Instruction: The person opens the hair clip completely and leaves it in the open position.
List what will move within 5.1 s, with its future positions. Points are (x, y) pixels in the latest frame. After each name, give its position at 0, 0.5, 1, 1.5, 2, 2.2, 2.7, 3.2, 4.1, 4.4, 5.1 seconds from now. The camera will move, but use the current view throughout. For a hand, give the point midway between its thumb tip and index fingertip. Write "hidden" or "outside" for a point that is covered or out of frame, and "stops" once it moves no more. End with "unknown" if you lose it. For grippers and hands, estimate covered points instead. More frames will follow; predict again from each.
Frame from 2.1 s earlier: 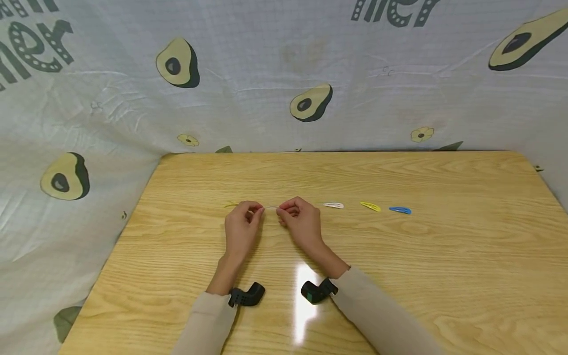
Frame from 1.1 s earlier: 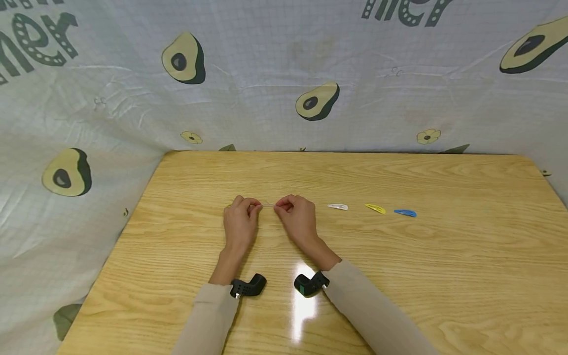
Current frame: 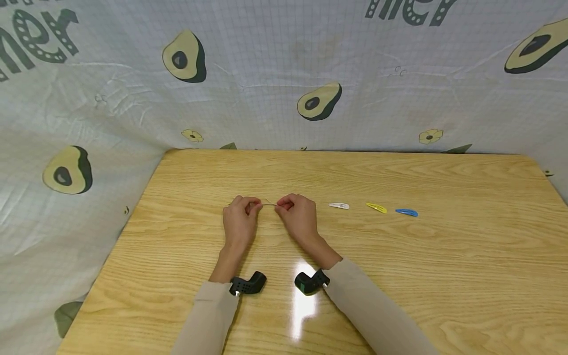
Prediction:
white snap hair clip: hidden hidden (300, 204) (303, 204) (303, 204) (304, 204) (304, 205) (304, 206) (308, 213) (315, 214) (337, 234)
left hand: (258, 204) (259, 202) (277, 205) (293, 205) (294, 204) (294, 205) (293, 205) (294, 205) (298, 209) (304, 215) (325, 235)
right hand: (273, 206) (277, 205) (297, 201) (305, 206) (304, 205) (304, 205) (304, 206) (304, 209) (310, 215) (316, 218) (340, 236)

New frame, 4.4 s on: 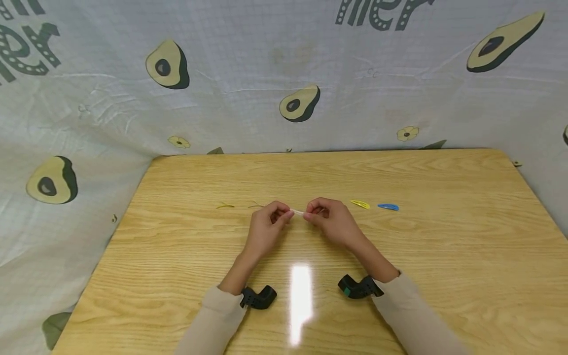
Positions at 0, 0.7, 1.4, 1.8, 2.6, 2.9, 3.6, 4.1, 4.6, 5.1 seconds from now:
white snap hair clip: (299, 212) (320, 230) (338, 238) (342, 241) stops
left hand: (289, 213) (310, 231) (328, 237) (330, 241) (329, 244) stops
right hand: (301, 215) (324, 232) (341, 239) (345, 241) stops

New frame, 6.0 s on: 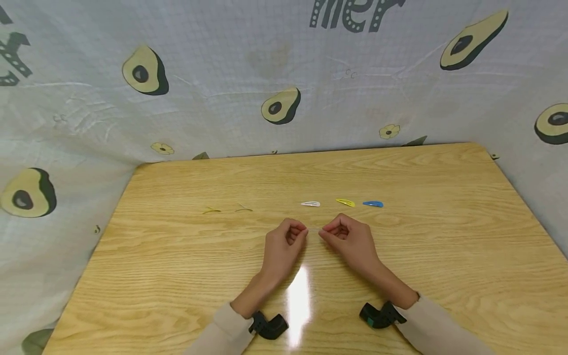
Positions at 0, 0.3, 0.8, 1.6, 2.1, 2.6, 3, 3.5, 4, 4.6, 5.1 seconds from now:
white snap hair clip: (313, 232) (306, 227) (295, 221) (284, 211) (280, 206) stops
left hand: (303, 231) (295, 226) (284, 220) (272, 211) (269, 208) (267, 206) (267, 207) (267, 209) (266, 208) (265, 208) (277, 207)
right hand: (319, 233) (310, 228) (300, 221) (289, 209) (284, 205) (282, 205) (283, 206) (282, 206) (282, 206) (283, 205) (292, 204)

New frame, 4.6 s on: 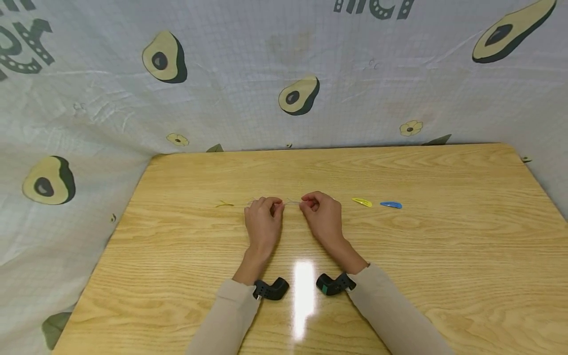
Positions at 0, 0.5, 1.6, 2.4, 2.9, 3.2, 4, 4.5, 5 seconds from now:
white snap hair clip: (322, 202) (322, 202) (328, 200) (327, 199) (326, 201) (327, 202) (326, 206) (326, 216) (326, 235)
left hand: (279, 204) (292, 204) (316, 202) (314, 201) (316, 200) (316, 201) (314, 205) (313, 214) (313, 233)
right hand: (297, 202) (307, 201) (329, 198) (329, 203) (328, 205) (329, 206) (329, 208) (328, 218) (330, 235)

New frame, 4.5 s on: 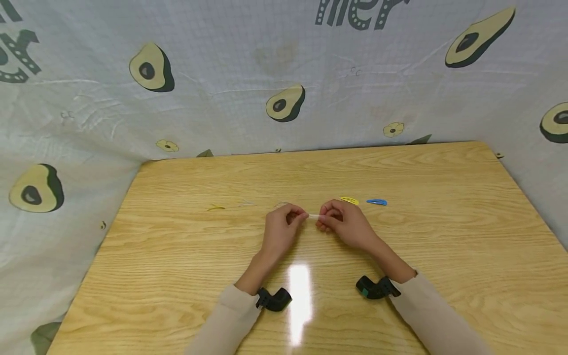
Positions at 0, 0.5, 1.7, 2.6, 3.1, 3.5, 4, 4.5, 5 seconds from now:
white snap hair clip: (314, 216) (315, 234) (317, 247) stops
left hand: (302, 215) (303, 233) (304, 249) (304, 249) (305, 252) (306, 255) (306, 254) stops
right hand: (316, 217) (319, 234) (319, 247) stops

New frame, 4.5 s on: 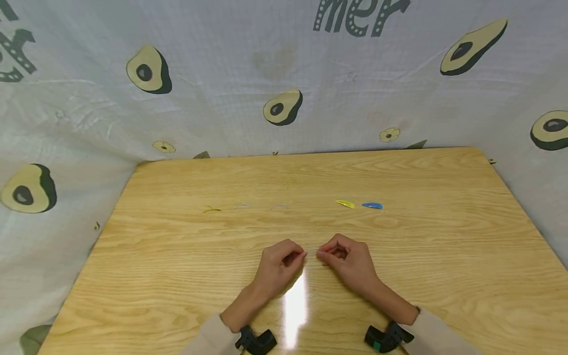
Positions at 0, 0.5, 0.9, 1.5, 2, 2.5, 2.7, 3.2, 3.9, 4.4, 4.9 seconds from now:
white snap hair clip: (311, 253) (312, 251) (312, 248) (313, 241) (312, 230) (312, 215) (311, 210) (309, 205) stops
left hand: (302, 256) (301, 253) (302, 250) (303, 241) (303, 229) (302, 216) (301, 211) (299, 208) stops
right hand: (315, 253) (315, 251) (317, 248) (317, 244) (316, 230) (316, 214) (314, 210) (313, 205) stops

